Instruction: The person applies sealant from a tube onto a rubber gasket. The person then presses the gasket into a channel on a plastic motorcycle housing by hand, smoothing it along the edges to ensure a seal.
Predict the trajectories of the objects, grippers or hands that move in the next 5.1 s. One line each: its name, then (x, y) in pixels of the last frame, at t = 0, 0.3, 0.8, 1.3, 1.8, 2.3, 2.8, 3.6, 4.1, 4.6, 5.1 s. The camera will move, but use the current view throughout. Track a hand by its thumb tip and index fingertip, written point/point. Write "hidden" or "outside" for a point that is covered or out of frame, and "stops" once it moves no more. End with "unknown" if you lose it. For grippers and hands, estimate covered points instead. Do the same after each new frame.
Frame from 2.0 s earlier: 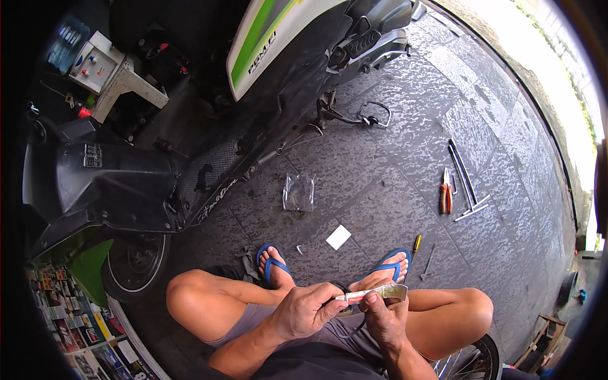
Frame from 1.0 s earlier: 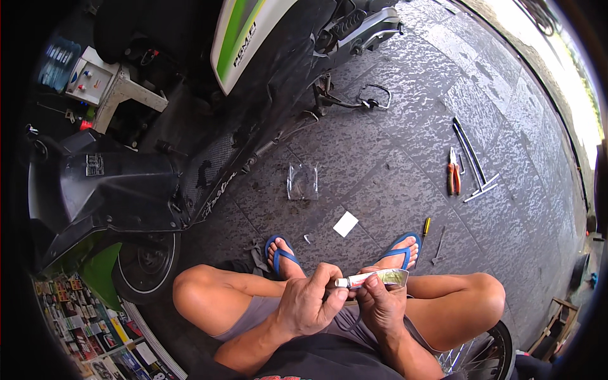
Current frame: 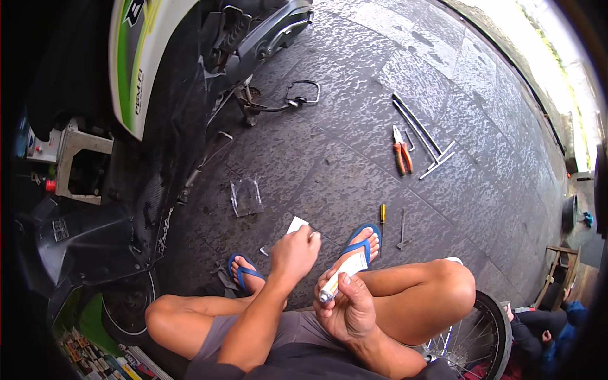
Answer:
sealant tube: (343, 275) (365, 278) (366, 271) (316, 304) (307, 309) (325, 305) (324, 295) (299, 301) (302, 302) (302, 306) (306, 306)
small white tube cap: (348, 229) (362, 213) stops
black rubber gasket: hidden hidden (296, 242) (257, 283) (249, 284) (269, 280) (269, 282) (255, 288) (254, 287) (250, 289) (248, 289)
left hand: (318, 234)/(307, 241) (359, 215)/(351, 220) (284, 261)/(287, 244) (264, 313)/(259, 299) (264, 310)/(254, 295) (275, 301)/(269, 277) (272, 304)/(268, 286) (271, 313)/(259, 300) (271, 313)/(258, 301) (267, 317)/(254, 302) (265, 316)/(252, 304)
right hand: (346, 274)/(328, 274) (370, 279)/(350, 277) (367, 272)/(357, 263) (305, 310)/(305, 293) (297, 314)/(301, 301) (323, 307)/(322, 294) (323, 297)/(319, 284) (288, 305)/(287, 296) (288, 308)/(289, 300) (289, 310)/(290, 303) (293, 310)/(294, 303)

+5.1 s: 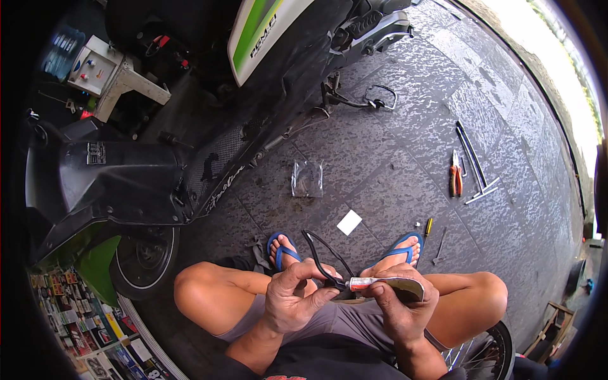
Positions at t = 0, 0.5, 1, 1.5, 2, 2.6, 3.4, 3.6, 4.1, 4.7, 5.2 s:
black rubber gasket: (328, 261) (328, 261) (322, 260) (319, 259) (320, 259) (318, 259) (318, 256) (318, 256) (319, 256) (321, 260) (314, 265)
left hand: (336, 291)/(330, 277) (336, 293)/(328, 277) (331, 293)/(320, 278) (325, 292)/(313, 275) (320, 293)/(310, 274) (320, 291)/(308, 274) (317, 286)/(306, 270) (313, 285)/(304, 271) (316, 285)/(307, 271) (312, 297)/(307, 274) (296, 299)/(298, 276)

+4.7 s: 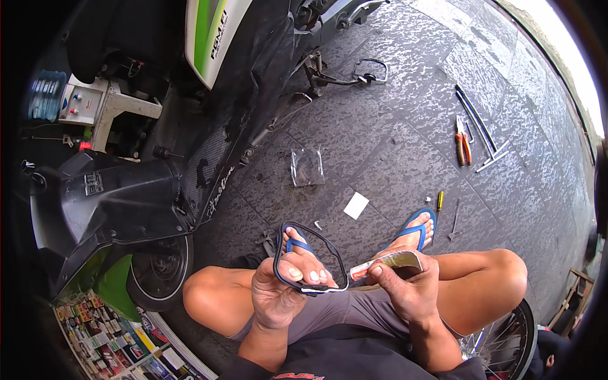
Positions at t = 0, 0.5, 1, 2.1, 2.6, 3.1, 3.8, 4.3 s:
sealant tube: (386, 263) (383, 273) (380, 269) (379, 280) (376, 284) (375, 276) (367, 267) (364, 263)
black rubber gasket: (311, 258) (303, 265) (302, 271) (297, 269) (296, 269) (295, 270) (293, 276) (295, 278)
left hand: (305, 298)/(296, 275) (288, 302)/(287, 277) (282, 304)/(284, 282) (265, 282)/(274, 258) (262, 271)/(275, 259) (261, 278)/(272, 262) (266, 284)/(270, 267) (263, 283)/(272, 269)
right hand: (374, 269)/(373, 264) (370, 282)/(369, 277) (367, 274)/(366, 270) (365, 288)/(366, 284) (361, 293)/(362, 287) (362, 282)/(361, 279) (356, 273)/(355, 272) (352, 267)/(350, 267)

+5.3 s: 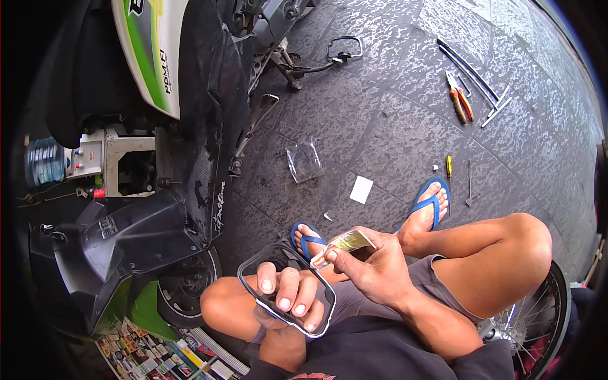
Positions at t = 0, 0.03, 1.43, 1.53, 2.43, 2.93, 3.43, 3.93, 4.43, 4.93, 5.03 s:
sealant tube: (342, 245) (342, 244) (342, 238) (343, 237) (351, 249) (353, 263) (354, 285) (357, 304) (356, 277) (359, 269) (356, 267)
black rubber gasket: (288, 290) (288, 290) (311, 301) (313, 301) (324, 304) (330, 300) (328, 296) (328, 297) stops
left hand: (257, 292)/(266, 287) (257, 293)/(266, 287) (282, 306)/(295, 307) (282, 310)/(296, 307) (294, 313)/(311, 302) (300, 313)/(318, 301) (298, 308)/(320, 294) (301, 305)/(318, 286) (304, 308)/(320, 279) (297, 308)/(315, 261) (293, 307)/(313, 260)
right hand: (332, 252)/(331, 252) (331, 252)/(330, 251) (329, 243)/(328, 244) (330, 243)/(329, 243) (339, 255)/(336, 249) (340, 271)/(338, 260) (338, 293)/(343, 280) (342, 300)/(344, 294) (339, 276)/(345, 268) (343, 268)/(349, 260) (341, 265)/(347, 256)

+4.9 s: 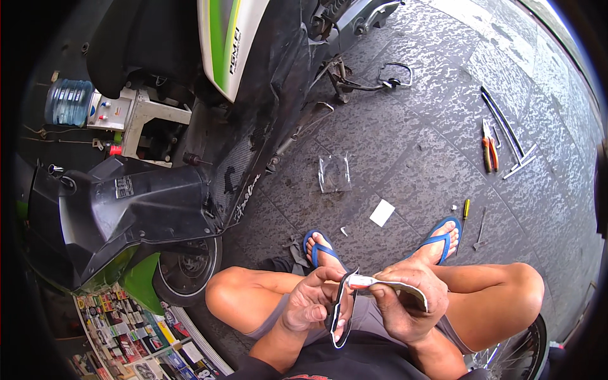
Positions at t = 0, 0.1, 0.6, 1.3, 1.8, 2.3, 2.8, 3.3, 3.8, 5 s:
sealant tube: (388, 285) (386, 283) (389, 274) (391, 266) (385, 275) (389, 277) (380, 289) (398, 279) (380, 282) (391, 263)
black rubber gasket: (344, 309) (344, 309) (338, 311) (320, 308) (313, 306) (311, 304) (311, 302) (297, 303) (294, 308) (298, 291)
left hand: (316, 312)/(342, 271) (313, 310)/(341, 270) (297, 305)/(335, 264) (283, 305)/(317, 262) (283, 295)/(304, 264) (283, 293)/(301, 260) (283, 287)/(300, 259) (265, 279)/(273, 272) (249, 298)/(266, 282) (266, 270)/(280, 253)
right hand: (373, 282)/(382, 276) (371, 279)/(381, 272) (374, 273)/(381, 267) (380, 267)/(378, 263) (371, 279)/(368, 274) (372, 279)/(376, 273) (365, 287)/(374, 282) (384, 284)/(382, 278) (364, 287)/(364, 279) (382, 260)/(382, 259)

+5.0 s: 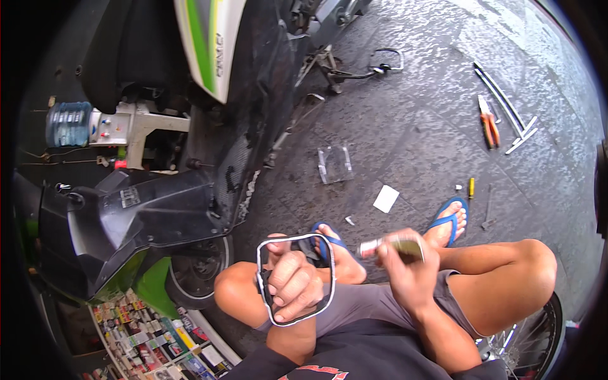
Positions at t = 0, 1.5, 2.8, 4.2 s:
sealant tube: (390, 246) (397, 207) stops
black rubber gasket: (295, 278) (370, 212) (395, 205) (373, 239)
gray motorcycle housing cover: hidden hidden (216, 315) (354, 247)
left hand: (264, 260)/(274, 241) (376, 224)/(370, 216) (213, 316)/(201, 319) (345, 261)/(342, 210)
right hand: (382, 244)/(382, 242) (396, 215)/(388, 219) (407, 224)/(404, 209) (373, 270)/(378, 244)

